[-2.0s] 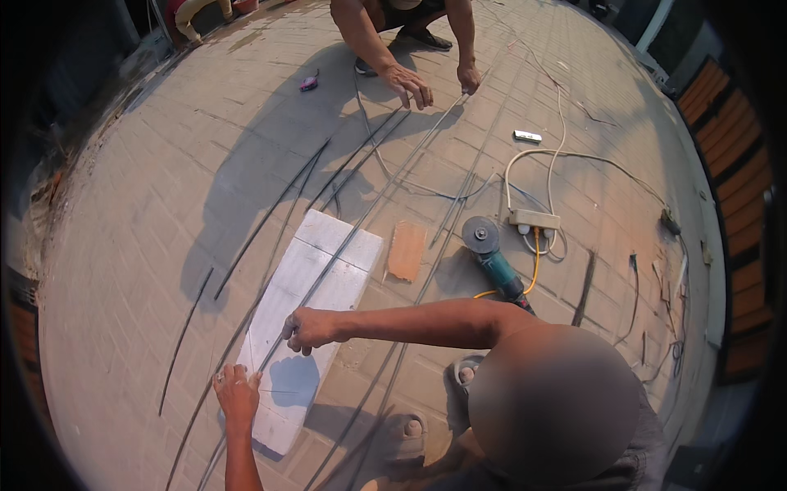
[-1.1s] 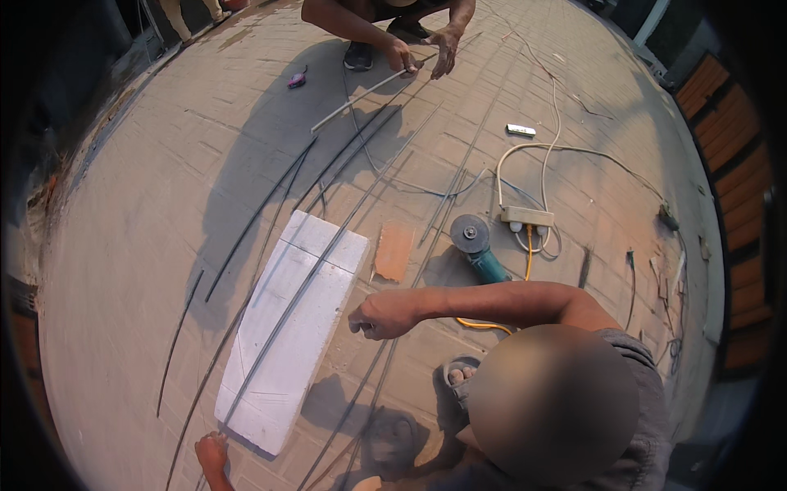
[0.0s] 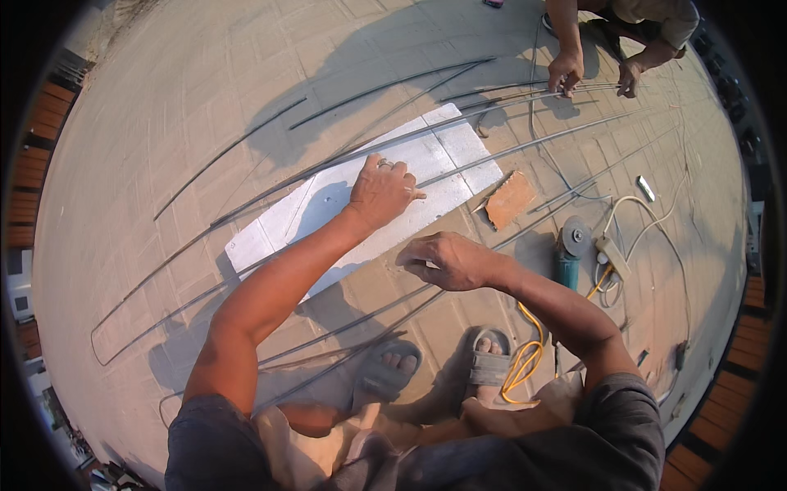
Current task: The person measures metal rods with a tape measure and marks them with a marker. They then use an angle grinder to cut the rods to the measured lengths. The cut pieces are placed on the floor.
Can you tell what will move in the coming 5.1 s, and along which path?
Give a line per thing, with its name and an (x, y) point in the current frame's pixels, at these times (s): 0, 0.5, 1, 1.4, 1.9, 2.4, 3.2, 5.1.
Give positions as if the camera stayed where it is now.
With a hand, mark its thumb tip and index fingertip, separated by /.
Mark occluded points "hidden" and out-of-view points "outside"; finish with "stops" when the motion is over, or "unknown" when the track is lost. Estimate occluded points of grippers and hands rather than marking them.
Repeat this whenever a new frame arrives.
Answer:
long U-bent metal rod: (369, 205) (380, 201) (380, 197) (380, 194) (371, 200) (332, 220) (347, 207) (351, 209)
straight metal rod: (412, 133) (463, 129) (493, 153) (502, 152) (468, 161) (431, 171) (461, 152) (506, 94)
left hand: (411, 190)/(400, 181) (281, 190)/(277, 189) (329, 214)/(324, 206) (319, 229)/(317, 207) (315, 221)/(311, 204) (237, 266)/(229, 258) (245, 269)/(240, 266) (247, 260)/(245, 257)
right hand: (415, 267)/(406, 260) (411, 150)/(404, 139) (421, 184)/(424, 181) (415, 186)/(417, 175) (422, 182)/(423, 172) (435, 176)/(435, 168) (427, 170)/(428, 168) (401, 187)/(406, 189)

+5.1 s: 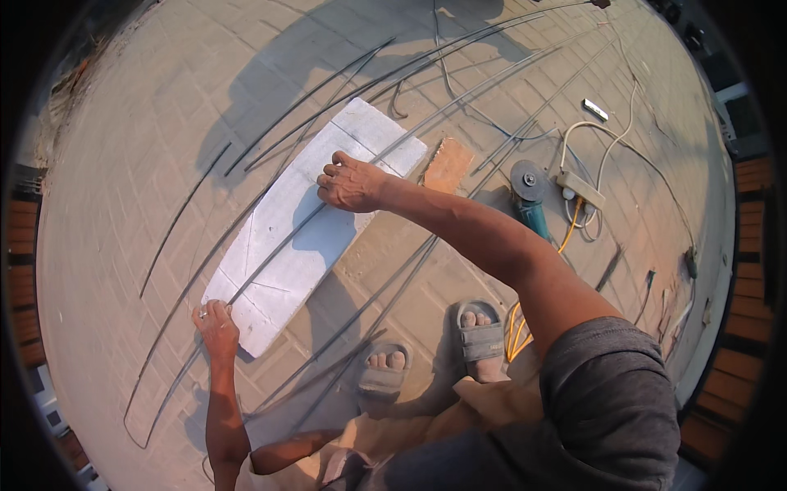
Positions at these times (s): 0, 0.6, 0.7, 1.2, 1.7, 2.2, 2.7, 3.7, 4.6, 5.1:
teal angle grinder: (531, 206) (531, 206) (531, 206) (531, 206) (531, 206) (531, 206) (531, 206) (533, 219) (433, 197) (367, 234)
long U-bent metal rod: (296, 231) (313, 203) (317, 198) (296, 217) (297, 216) (293, 216) (297, 215) (302, 205) (288, 236) (288, 236)
left hand: (226, 308)/(223, 306) (324, 198)/(316, 195) (340, 179)/(333, 177) (347, 163)/(344, 161) (353, 169)/(347, 169) (351, 169)/(344, 171) (349, 173)/(345, 170) (334, 184)/(330, 170) (434, 173)/(443, 182) (366, 214)/(388, 221)
right hand: (332, 195)/(339, 194) (455, 85)/(452, 88) (463, 76)/(461, 79) (376, 271)/(379, 266) (364, 274)/(364, 271) (365, 192)/(372, 192) (358, 164)/(359, 164) (530, 243)/(549, 221) (447, 223)/(429, 200) (423, 271)/(380, 233)

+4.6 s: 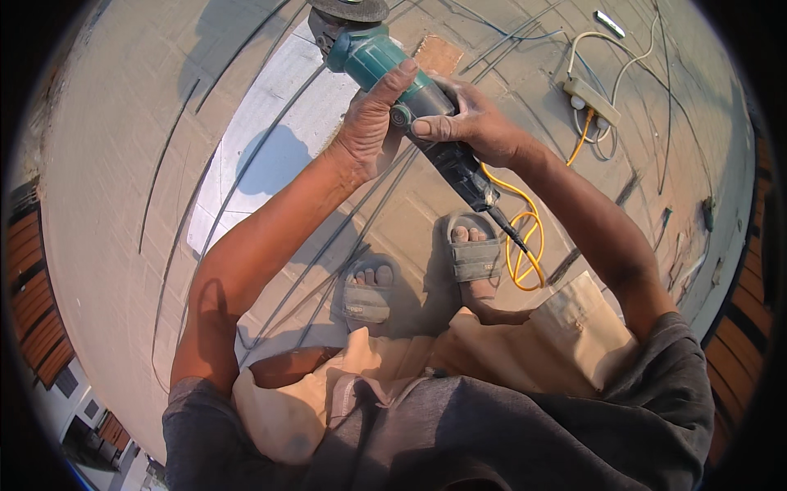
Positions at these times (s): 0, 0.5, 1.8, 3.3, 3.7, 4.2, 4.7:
teal angle grinder: (400, 88) (314, 140) (299, 153) (335, 106) stops
left hand: (404, 63)/(425, 78) (324, 118)/(359, 124) (309, 127)/(334, 131) (261, 150)/(257, 149) stops
right hand: (425, 121)/(408, 98) (399, 180)/(353, 140) (367, 188)/(325, 151) (347, 142)/(348, 117) stops

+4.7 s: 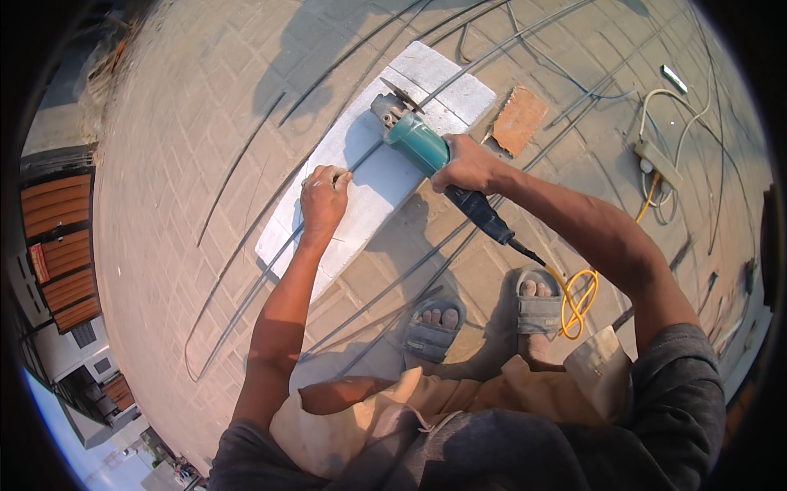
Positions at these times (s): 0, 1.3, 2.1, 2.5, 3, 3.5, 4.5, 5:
teal angle grinder: (430, 155) (436, 160) (441, 166) (431, 154) (430, 152) (429, 154) (430, 154) (376, 157)
long U-bent metal rod: (360, 161) (361, 161) (362, 159) (360, 160) (360, 160) (360, 159) (360, 160) (295, 241)
left hand: (348, 176)/(344, 175) (347, 176)/(343, 174) (346, 175)/(341, 174) (346, 174)/(340, 173) (347, 174)/(342, 173) (346, 175)/(342, 174) (347, 174)/(342, 173) (347, 152)/(377, 147)
right hand: (437, 185)/(439, 165) (440, 189)/(442, 170) (446, 198)/(445, 176) (434, 182)/(438, 167) (432, 180)/(435, 164) (433, 185)/(435, 166) (432, 184)/(434, 168) (381, 199)/(395, 157)

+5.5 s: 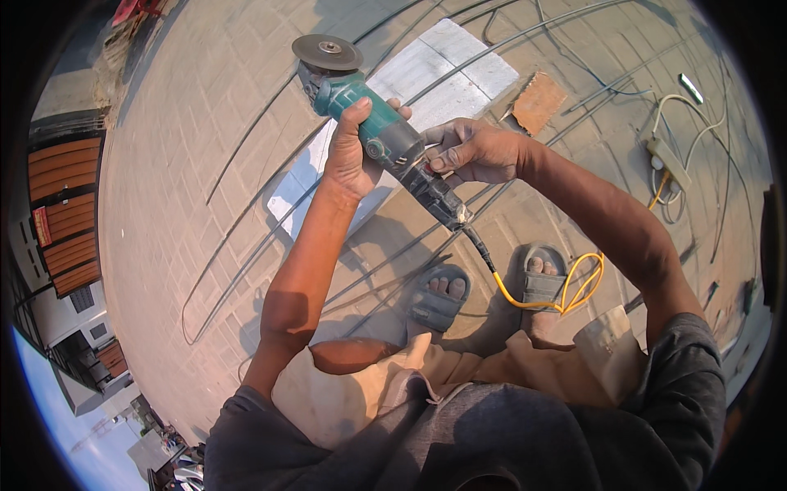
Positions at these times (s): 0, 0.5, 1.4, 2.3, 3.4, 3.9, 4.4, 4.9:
teal angle grinder: (379, 129) (385, 128) (595, 135) (606, 172) (603, 170) (607, 193) stops
long U-bent metal rod: (314, 188) (314, 188) (402, 108) (381, 124) (331, 9) (385, 54) (365, 43) outside
left hand: (367, 98)/(386, 100) (374, 100)/(398, 104) (393, 129)/(384, 120) (328, 173)/(322, 170) outside (369, 73)/(356, 89) (329, 88)/(325, 105) (352, 34)/(345, 61)
right hand: (434, 161)/(407, 154) (436, 173)/(406, 158) (587, 165)/(593, 149) (597, 192)/(607, 185) (596, 198)/(618, 191) (509, 18)/outside (412, 16)/outside outside

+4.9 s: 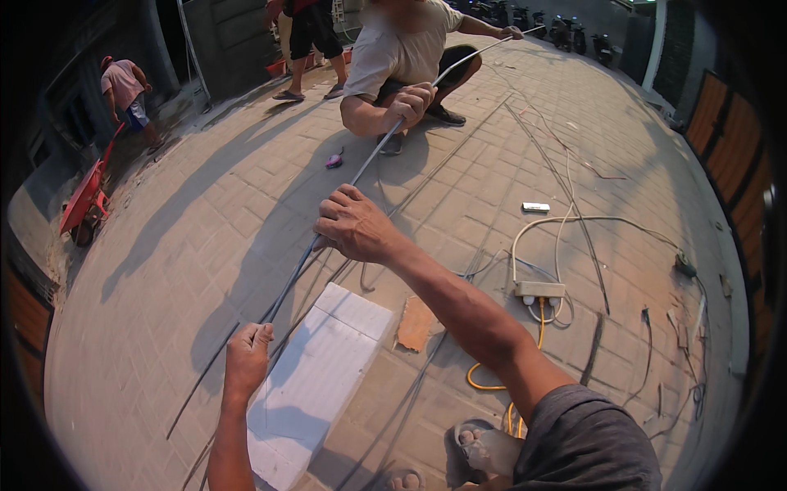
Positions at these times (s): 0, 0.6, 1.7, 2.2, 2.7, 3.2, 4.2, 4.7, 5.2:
long U-bent metal rod: (288, 288) (284, 265) (323, 287) (325, 334) (310, 388) (311, 400) (318, 391) (314, 394) (312, 397)
left hand: (268, 324)/(268, 341) (267, 315)/(270, 333) (304, 318)/(301, 330) (325, 338)/(317, 347) (273, 363)/(267, 362) (225, 436)/(216, 427) (204, 447)/(200, 443) (209, 456)/(205, 452) (239, 412)/(232, 405)
right hand: (317, 249)/(325, 233) (314, 222)/(321, 204) (355, 249)/(361, 243) (375, 283)/(371, 283) (387, 288)/(385, 290) (393, 285)/(389, 286) (345, 352)/(349, 349) (337, 365)/(344, 362) (342, 359)/(344, 358)

